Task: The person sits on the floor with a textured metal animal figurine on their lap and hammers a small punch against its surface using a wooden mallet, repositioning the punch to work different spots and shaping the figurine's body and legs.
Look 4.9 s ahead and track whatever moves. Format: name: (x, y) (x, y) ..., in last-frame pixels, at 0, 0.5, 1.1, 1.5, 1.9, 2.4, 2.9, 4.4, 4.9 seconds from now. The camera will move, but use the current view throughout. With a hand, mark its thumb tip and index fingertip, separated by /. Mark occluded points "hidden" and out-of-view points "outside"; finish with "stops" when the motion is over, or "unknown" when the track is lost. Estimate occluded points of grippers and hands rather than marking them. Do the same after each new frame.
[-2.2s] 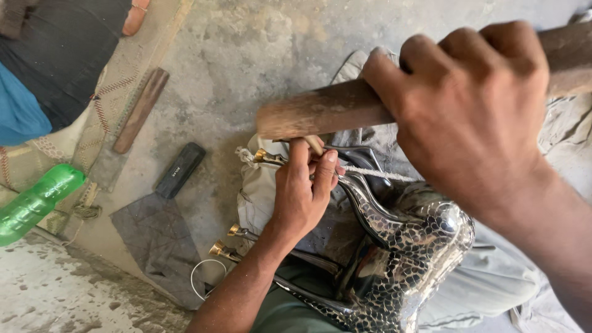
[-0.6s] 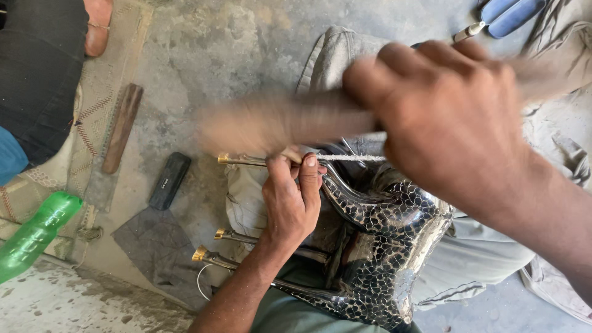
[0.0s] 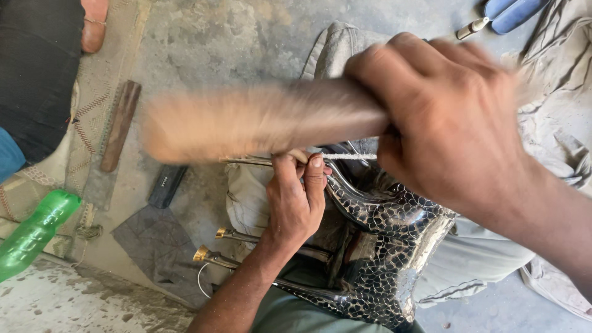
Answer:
wooden mallet stick: (347, 109) (363, 109) (396, 120) (406, 115) (394, 116) (540, 152) (514, 249) (512, 243) (571, 235)
small wooden-handled punch: (303, 158) (306, 158) (310, 162) (312, 162) (311, 159) (184, 198) (246, 242) (372, 184) (477, 215)
textured metal animal figurine: (384, 247) (384, 247) (384, 247) (384, 247) (384, 247) (384, 247) (384, 247) (354, 238) (357, 234)
left hand: (319, 160)/(309, 158) (321, 162)/(312, 159) (323, 164)/(314, 154) (324, 164)/(318, 157) (325, 165)/(319, 159) (200, 194)/(181, 186) (262, 244)/(242, 227) (381, 194)/(377, 189) (460, 237)/(483, 208)
right hand: (395, 99)/(380, 83) (385, 104)/(381, 78) (387, 96)/(382, 79) (398, 100)/(396, 84) (396, 102)/(389, 76) (495, 195)/(526, 190) (480, 254)/(501, 253) (484, 255)/(500, 254) (521, 262)/(535, 258)

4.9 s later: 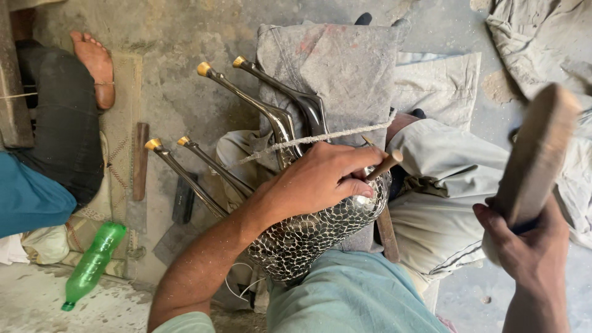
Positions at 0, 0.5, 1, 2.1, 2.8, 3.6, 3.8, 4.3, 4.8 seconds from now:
wooden mallet stick: (527, 171) (528, 178) (545, 197) (480, 204) (495, 204) (448, 208) (450, 202) (502, 173) (457, 137)
small wooden-handled punch: (381, 168) (400, 179) (398, 178) (392, 181) (392, 181) (387, 186) (388, 186) (354, 154) (348, 152)
left hand: (372, 192)/(384, 161) (377, 197)/(398, 175) (380, 196)/(396, 173) (377, 196)/(394, 174) (375, 198)/(394, 175) (368, 196)/(395, 180) (368, 195)/(395, 179) (356, 178)/(352, 157) (356, 175)/(347, 156)
right hand: (479, 209)/(501, 203) (484, 202)/(496, 191) (494, 201)/(515, 183) (480, 220)/(499, 194) (462, 223)/(484, 200) (452, 238)/(479, 208) (446, 230)/(477, 202) (466, 208)/(494, 196) (489, 160)/(485, 107)

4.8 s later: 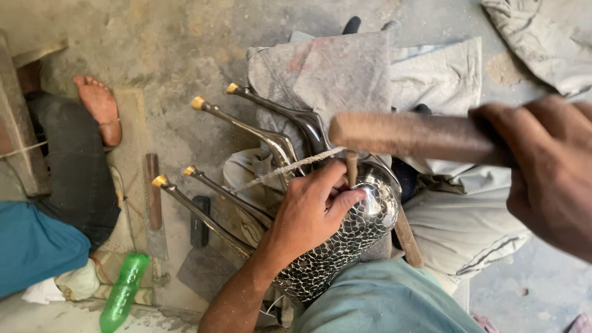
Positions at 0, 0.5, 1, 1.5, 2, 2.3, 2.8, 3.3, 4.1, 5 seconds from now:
wooden mallet stick: (467, 141) (477, 123) (473, 150) (507, 112) (528, 117) (483, 169) (509, 139) (479, 178) (484, 193) (422, 253)
small wooden-handled punch: (352, 171) (355, 173) (359, 175) (362, 174) (363, 173) (364, 177) (366, 176) (366, 180) (365, 184) (275, 277)
left hand: (364, 194)/(352, 175) (365, 194)/(358, 174) (368, 196)/(360, 174) (368, 197)/(358, 176) (368, 197)/(365, 169) (369, 198)/(364, 174) (367, 198)/(358, 181) (369, 198)/(365, 179) (364, 204)/(363, 181) (306, 283)/(292, 276)
right hand: (507, 162)/(494, 106) (510, 159)/(494, 110) (520, 165)/(500, 113) (509, 175)/(493, 123) (512, 188)/(517, 122) (518, 185)/(513, 130) (519, 187)/(514, 128) (516, 192)/(512, 148) (518, 221)/(509, 182) outside

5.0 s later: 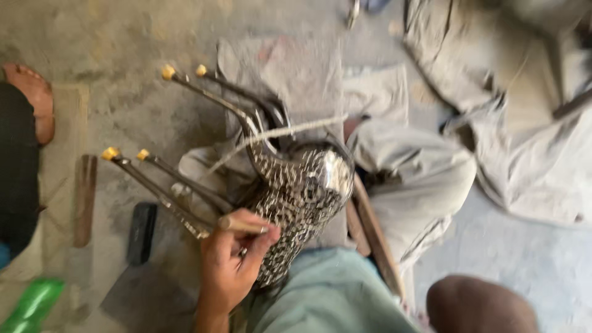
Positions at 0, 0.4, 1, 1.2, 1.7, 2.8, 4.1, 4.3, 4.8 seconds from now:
wooden mallet stick: (377, 239) (377, 239) (377, 239) (377, 239) (364, 200) (428, 129) (385, 190) stops
small wooden-handled punch: (244, 226) (256, 227) (246, 216) (241, 207) (264, 152) (327, 135) (302, 106) (305, 109) (308, 107)
left hand: (276, 231)/(262, 224) (284, 235)/(270, 226) (273, 217)/(257, 209) (269, 209)/(252, 203) (287, 163)/(276, 153) (327, 155)/(321, 135) (316, 125)/(310, 110) (318, 127)/(310, 111) (321, 126)/(314, 111)
right hand: outside outside/(409, 331) (465, 300)/(415, 293) (440, 230)/(409, 219) (360, 235)/(380, 209) (424, 160)/(435, 126) unknown

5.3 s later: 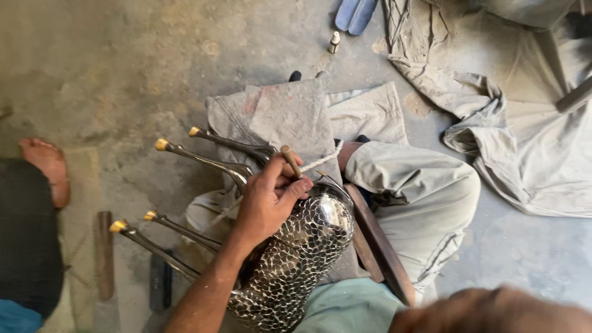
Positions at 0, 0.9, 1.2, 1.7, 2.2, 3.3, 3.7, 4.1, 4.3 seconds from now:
wooden mallet stick: (380, 245) (431, 206) (447, 155) (427, 202) (418, 198) (420, 195) (459, 178) (450, 192) (418, 201)
small wooden-handled punch: (293, 164) (322, 181) (325, 179) (334, 181) (334, 192) (335, 190) (335, 190) (334, 190) (327, 178)
left hand: (308, 180)/(300, 164) (319, 206)/(318, 183) (322, 206)/(319, 186) (328, 202)/(332, 185) (324, 207)/(336, 188) (325, 204)/(334, 186) (324, 206)/(334, 186) (320, 200)/(333, 184) (327, 194)/(334, 178)
right hand: outside (419, 235)/(442, 205) (419, 202)/(431, 175) (430, 213)/(435, 187) (425, 208)/(434, 186) (423, 205)/(425, 181) (428, 205)/(428, 179) (422, 208)/(426, 188) (433, 218)/(436, 193)

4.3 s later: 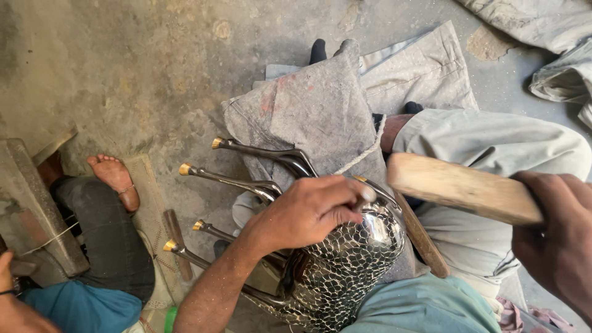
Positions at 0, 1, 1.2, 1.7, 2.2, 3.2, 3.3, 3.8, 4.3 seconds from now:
wooden mallet stick: (490, 195) (500, 172) (504, 147) (465, 124) (462, 147) (464, 169) (459, 136) (470, 184) (531, 203)
small wooden-handled punch: (361, 199) (353, 184) (355, 190) (356, 191) (349, 198) (349, 198) (347, 197) (347, 202) (324, 172)
left hand: (363, 218)/(370, 197) (352, 212)/(350, 190) (353, 221)/(349, 195) (353, 218)/(348, 196) (347, 226)/(342, 205) (349, 225)/(342, 202) (347, 225)/(338, 204) (345, 227)/(341, 207) (342, 197)/(333, 174)
right hand: (513, 220)/(518, 188) (482, 212)/(502, 185) (485, 198)/(501, 167) (460, 183)/(459, 149) (469, 188)/(478, 149) (464, 186)/(466, 155) (465, 189)/(466, 156) (471, 199)/(474, 167) (494, 228)/(527, 208)

